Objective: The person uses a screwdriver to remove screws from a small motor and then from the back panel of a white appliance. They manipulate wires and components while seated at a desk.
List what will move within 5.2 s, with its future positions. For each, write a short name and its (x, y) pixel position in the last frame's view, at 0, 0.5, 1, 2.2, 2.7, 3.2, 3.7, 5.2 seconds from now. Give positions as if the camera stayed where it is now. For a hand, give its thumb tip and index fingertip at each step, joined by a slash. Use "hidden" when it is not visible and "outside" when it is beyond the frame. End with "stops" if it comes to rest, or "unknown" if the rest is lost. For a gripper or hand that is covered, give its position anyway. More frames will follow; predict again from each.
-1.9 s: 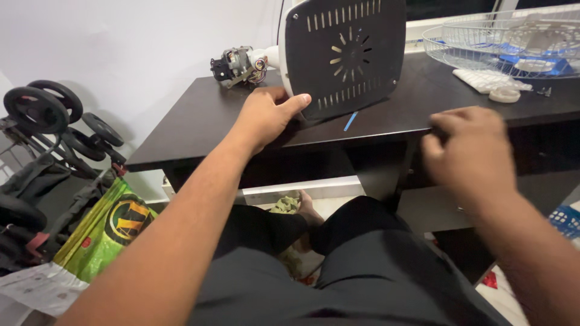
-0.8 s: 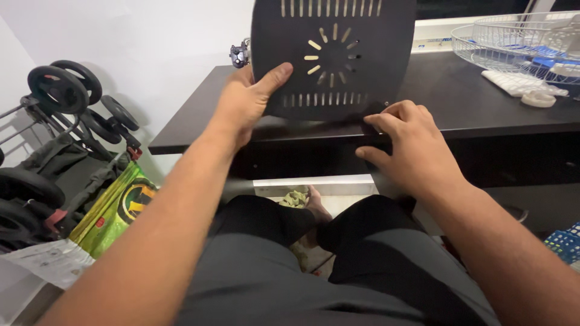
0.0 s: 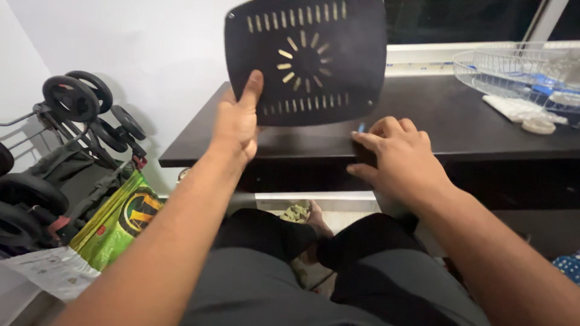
table fan body with black vented base: (305, 62) (309, 79) (302, 84) (308, 86) (309, 87) (312, 87) (311, 88) (316, 86)
small blue screwdriver: (361, 129) (378, 136) (391, 141) (375, 135) (376, 135) (378, 133) (376, 132) hidden
left hand: (256, 74)/(258, 79) (266, 83)/(265, 93) (376, 32)/(361, 8) (377, 50)/(360, 58) (375, 50)/(357, 56) (378, 49)/(359, 53) (379, 51)/(359, 54) (385, 51)/(369, 60)
right hand: (352, 172)/(356, 133) (382, 153)/(383, 146) (388, 152)/(392, 142) (375, 140)/(369, 152) (375, 139)/(371, 152) (377, 134)/(373, 144) (374, 137)/(375, 143) (377, 134)/(374, 128)

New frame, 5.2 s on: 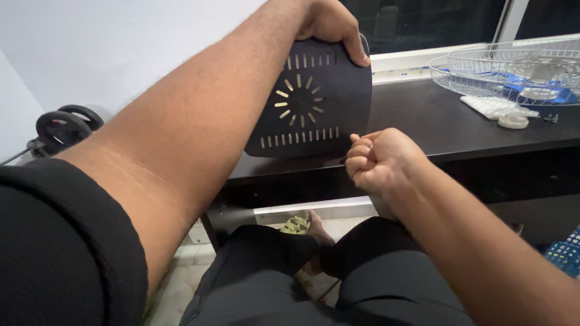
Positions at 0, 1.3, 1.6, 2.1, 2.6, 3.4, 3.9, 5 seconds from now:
left hand: (361, 65)/(348, 74) (358, 64)/(340, 66) (357, 63)/(343, 65) (358, 64)/(345, 67) (360, 62)/(346, 67) (358, 62)/(344, 67) (357, 63)/(347, 71) (356, 63)/(338, 66)
right hand: (362, 142)/(359, 136) (363, 141)/(370, 142) (370, 137)/(361, 148) (366, 139)/(355, 141) (360, 140)/(357, 139) (361, 140)/(354, 137) (363, 137)/(361, 129) (361, 143)/(352, 148)

